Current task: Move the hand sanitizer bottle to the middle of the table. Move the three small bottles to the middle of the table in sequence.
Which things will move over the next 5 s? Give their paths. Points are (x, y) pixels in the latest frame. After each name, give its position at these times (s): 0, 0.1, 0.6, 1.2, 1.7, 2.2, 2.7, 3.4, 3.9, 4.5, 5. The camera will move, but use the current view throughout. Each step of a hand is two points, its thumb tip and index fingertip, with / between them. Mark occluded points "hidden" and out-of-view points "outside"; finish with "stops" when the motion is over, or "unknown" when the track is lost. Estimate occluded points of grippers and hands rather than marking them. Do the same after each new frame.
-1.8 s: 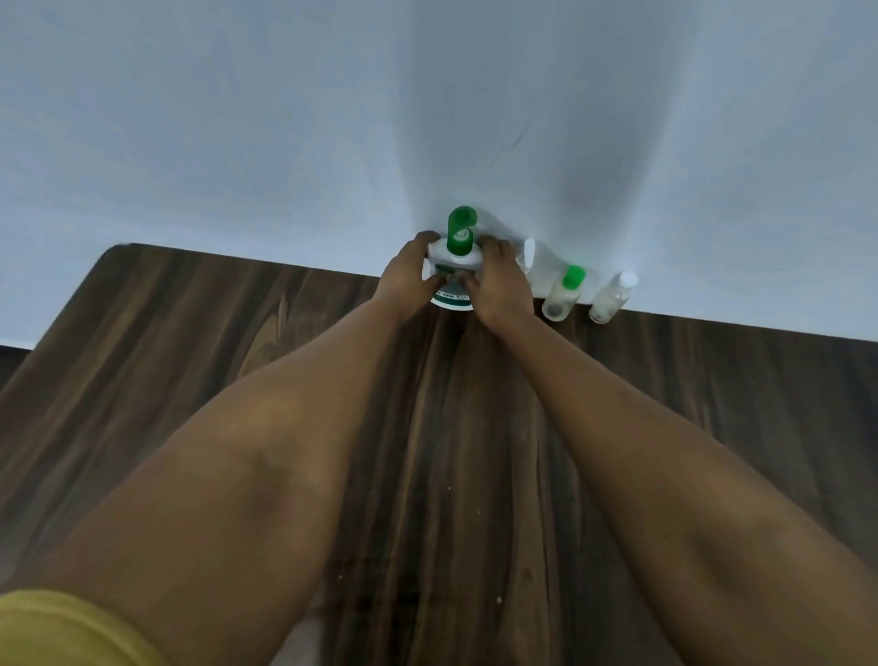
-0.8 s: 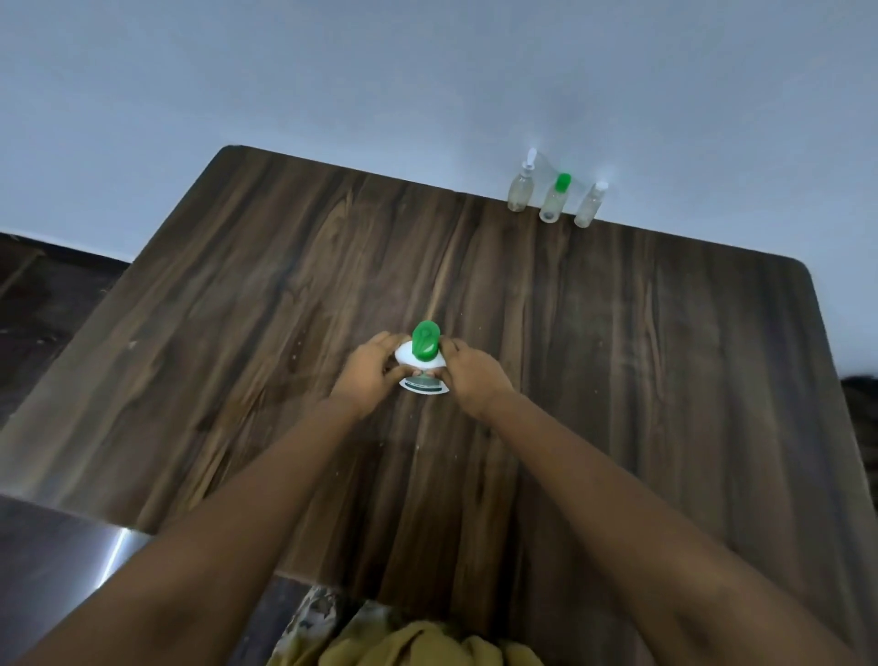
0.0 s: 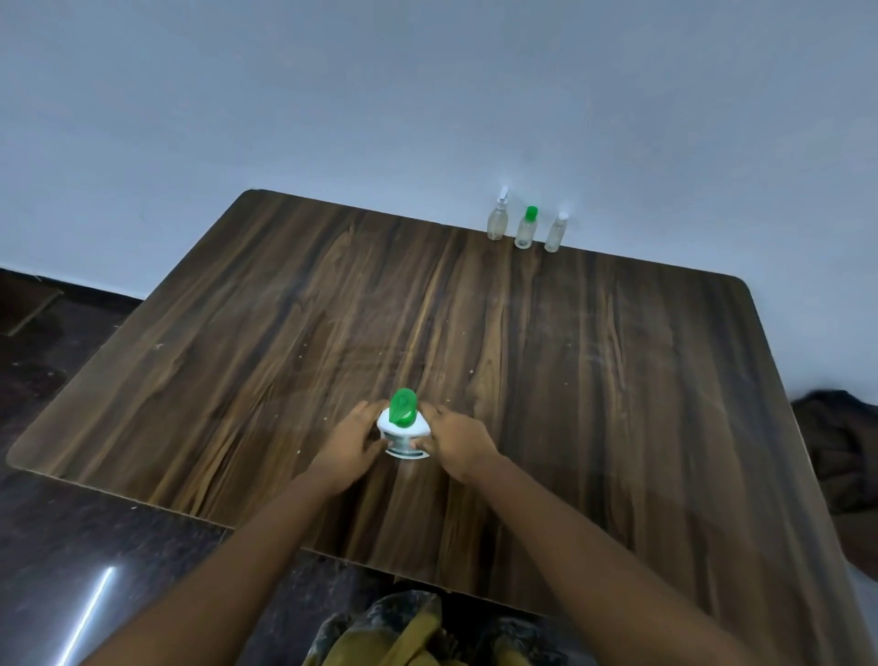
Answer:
small clear bottle with white pump: (498, 218) (498, 218) (498, 218) (500, 221) (502, 280) (501, 394) (495, 432) (490, 438) (488, 445) stops
left hand: (390, 442)/(389, 411) (357, 437)/(376, 395) (443, 255)/(446, 238) (492, 225)/(492, 216) (488, 281)/(495, 275) (482, 363)/(493, 350) (476, 359)/(480, 347) (486, 350)/(488, 340) (485, 352)/(488, 341) (490, 351)/(492, 342) (493, 261)/(492, 249)
right hand: (414, 438)/(417, 398) (430, 438)/(422, 384) (500, 271)/(508, 260) (502, 224)/(511, 218) (504, 279)/(505, 277) (514, 398)/(507, 385) (491, 436)/(502, 425) (497, 441)/(502, 434) (493, 451)/(499, 438) (495, 464)/(506, 424) (555, 336)/(560, 321)

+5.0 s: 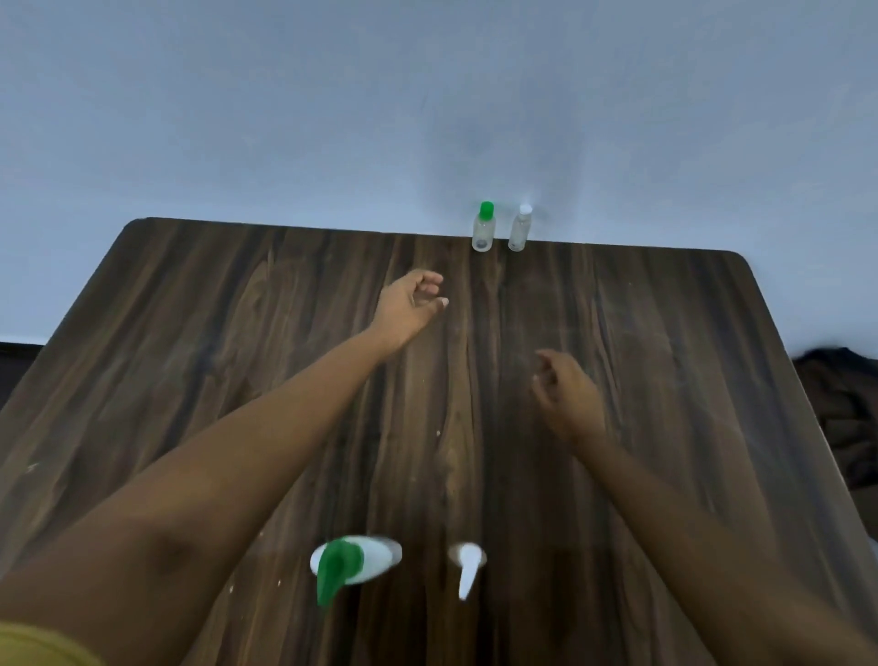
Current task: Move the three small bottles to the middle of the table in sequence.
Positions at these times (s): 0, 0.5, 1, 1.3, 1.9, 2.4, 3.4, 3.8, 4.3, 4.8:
small clear bottle with green cap: (483, 228) (483, 228) (496, 275) (534, 391) (544, 546) (536, 569) hidden hidden (537, 571) (537, 571)
small clear bottle with red sticker: (520, 231) (520, 231) (520, 231) (520, 231) (520, 231) (520, 231) (520, 231) (533, 250) (583, 392) (598, 542)
small white screw cap: (525, 210) (525, 210) (525, 210) (525, 210) (525, 210) (525, 210) (525, 210) (539, 231) (596, 378) (614, 538)
left hand: (443, 301)/(440, 282) (474, 240)/(466, 213) (493, 288)/(489, 267) (507, 403)/(517, 389) (513, 539)/(536, 515) (511, 546)/(532, 533) (508, 244)/(505, 218) (509, 277)/(524, 252) (551, 405)/(564, 392) (570, 512)/(574, 521)
right hand: (533, 381)/(537, 358) (479, 240)/(486, 232) (495, 280)/(504, 263) (540, 406)/(541, 384) (539, 571)/(553, 529) (526, 596)/(543, 535) (519, 230)/(537, 213) (538, 244)/(544, 238) (592, 402)/(591, 384) (607, 559)/(608, 536)

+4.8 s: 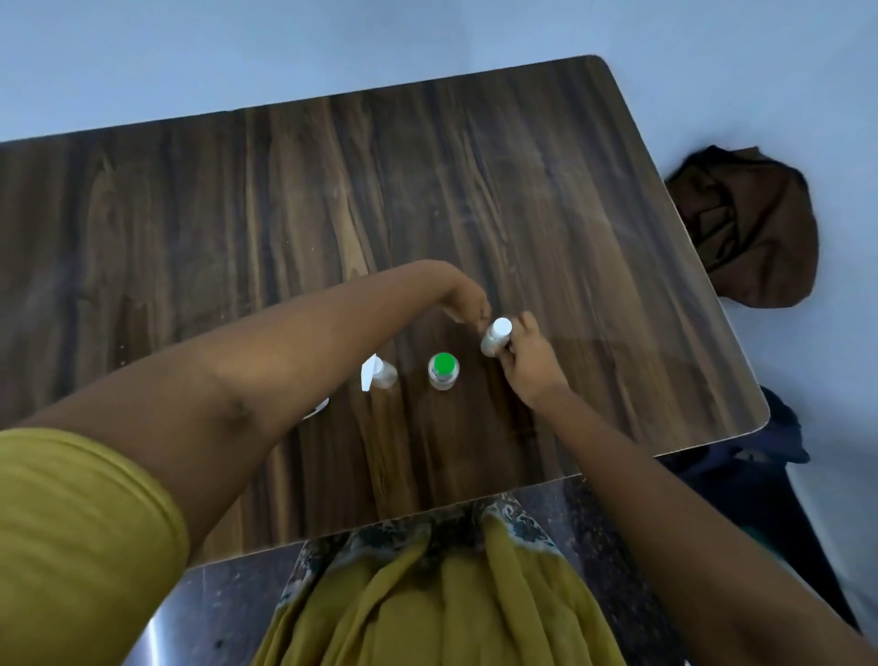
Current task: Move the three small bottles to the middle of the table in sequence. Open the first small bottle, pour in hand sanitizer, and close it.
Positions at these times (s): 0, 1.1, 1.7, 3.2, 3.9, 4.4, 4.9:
small clear bottle with red sticker: (495, 339) (469, 411) (385, 446) (382, 442) (373, 451) stops
small white screw cap: (502, 327) (466, 436) (355, 510) (261, 571) (245, 547) (237, 588) (237, 588)
left hand: (462, 317)/(472, 328) (311, 448)/(324, 437) (365, 441)/(368, 416) (265, 433)/(263, 450) (232, 433)/(239, 442) (237, 448)/(239, 445) (248, 448)/(194, 414)
right hand: (504, 350)/(504, 333) (458, 416)/(479, 414) (371, 453)/(379, 426) (369, 448)/(383, 429) (363, 457)/(369, 439) (366, 450)/(367, 436) (362, 458)/(361, 437)

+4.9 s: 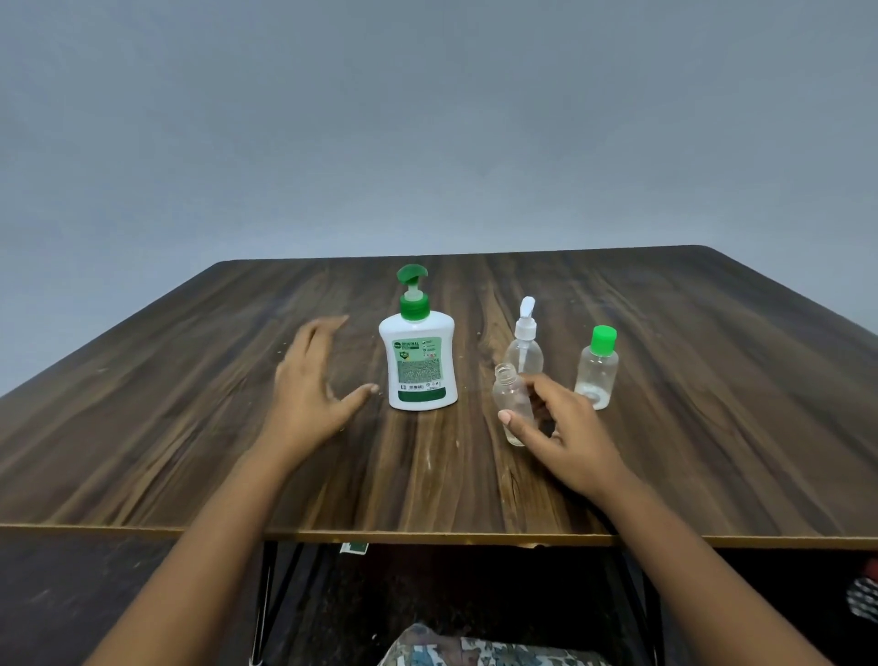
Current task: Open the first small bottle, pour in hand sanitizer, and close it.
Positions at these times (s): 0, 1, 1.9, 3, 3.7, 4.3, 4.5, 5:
white sanitizer bottle with green pump: (418, 353) (450, 383) (452, 384) (450, 385) stops
small clear bottle with red sticker: (513, 405) (499, 363) (496, 350) (499, 350) (496, 349) (495, 346) (494, 343) (485, 347)
left hand: (375, 387)/(350, 324) (480, 359)/(449, 277) (475, 362)/(448, 293) (472, 359)/(447, 295) (426, 331)/(447, 303) (430, 330)/(448, 296) (440, 314)/(452, 296) (430, 310)/(450, 299)
right hand: (502, 411)/(503, 390) (498, 382)/(520, 349) (499, 371)/(516, 332) (501, 374)/(531, 354) (501, 373)/(526, 354) (494, 372)/(523, 354) (495, 373)/(527, 347) (486, 382)/(515, 355)

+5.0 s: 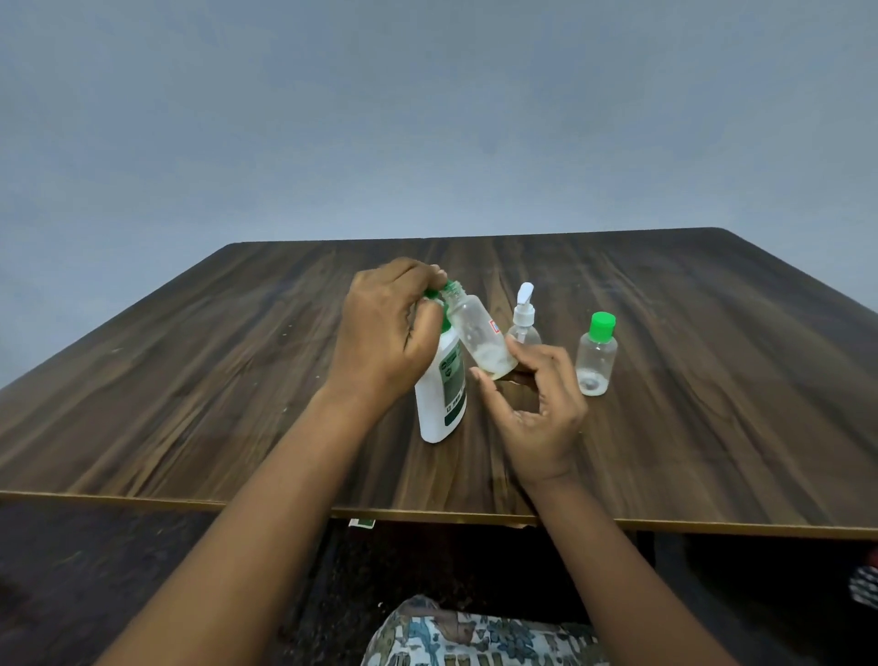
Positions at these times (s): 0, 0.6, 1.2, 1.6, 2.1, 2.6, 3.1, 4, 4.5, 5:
left hand: (422, 297)/(445, 285) (430, 304)/(446, 300) (437, 303)/(450, 295) (440, 307)/(450, 300) (446, 296)/(446, 304) (459, 278)/(443, 299) (454, 277)/(451, 293) (455, 270)/(451, 293) (448, 266)/(450, 293) (437, 264)/(446, 294)

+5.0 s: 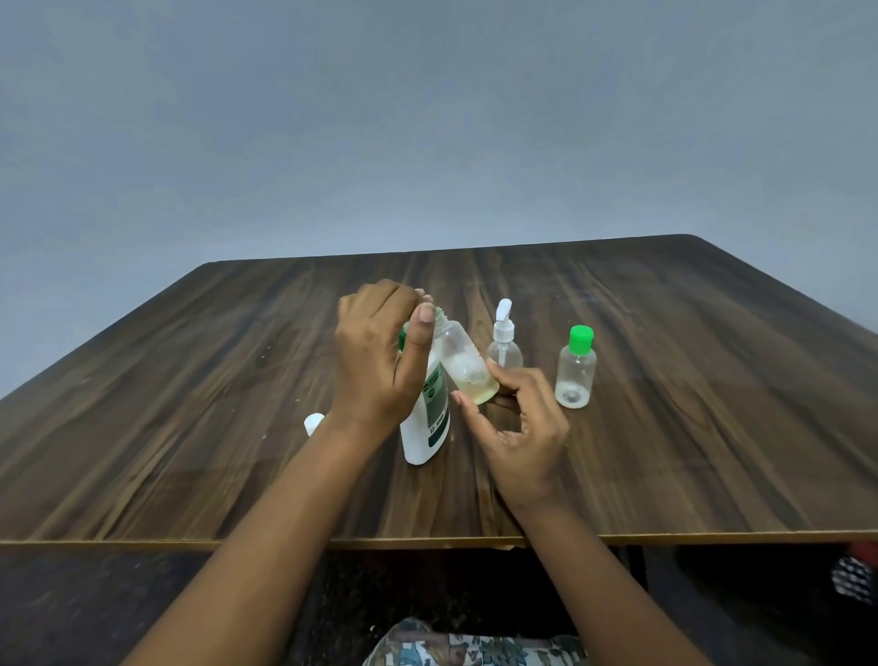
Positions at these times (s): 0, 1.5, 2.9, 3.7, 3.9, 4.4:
left hand: (412, 289)/(424, 315) (407, 304)/(425, 314) (408, 293)/(425, 271) (423, 318)/(408, 245) (420, 312)/(406, 250) (413, 294)/(414, 263)

